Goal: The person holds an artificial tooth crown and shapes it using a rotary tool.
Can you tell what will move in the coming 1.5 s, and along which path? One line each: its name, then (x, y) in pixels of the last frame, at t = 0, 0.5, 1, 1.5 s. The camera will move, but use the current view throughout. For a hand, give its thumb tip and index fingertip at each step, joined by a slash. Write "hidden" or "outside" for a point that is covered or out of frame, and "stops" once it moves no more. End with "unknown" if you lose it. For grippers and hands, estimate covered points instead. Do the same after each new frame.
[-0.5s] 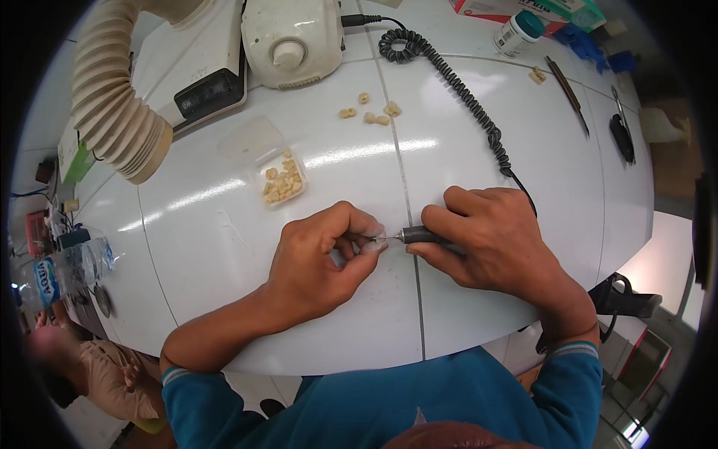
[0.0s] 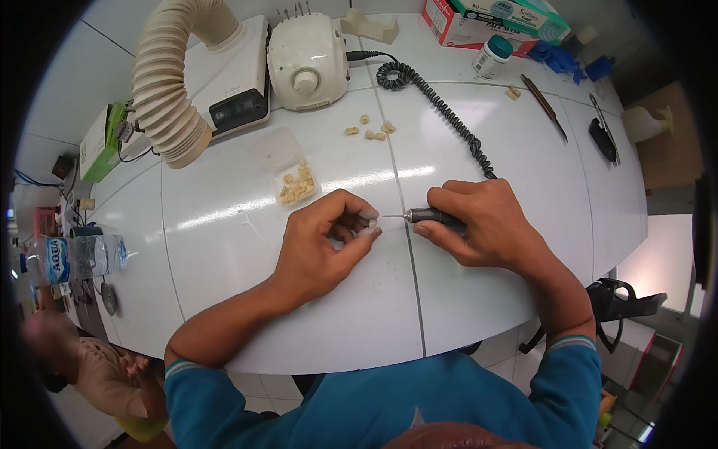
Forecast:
black rotary tool handpiece: (433, 217) (431, 219) (441, 192) (437, 194)
left hand: (373, 235)/(368, 219) (371, 229)/(369, 216) (356, 224)/(372, 217) (357, 225)/(372, 218)
right hand: (420, 228)/(441, 213) (417, 232)/(441, 218) (423, 202)/(452, 201) (421, 207)/(451, 202)

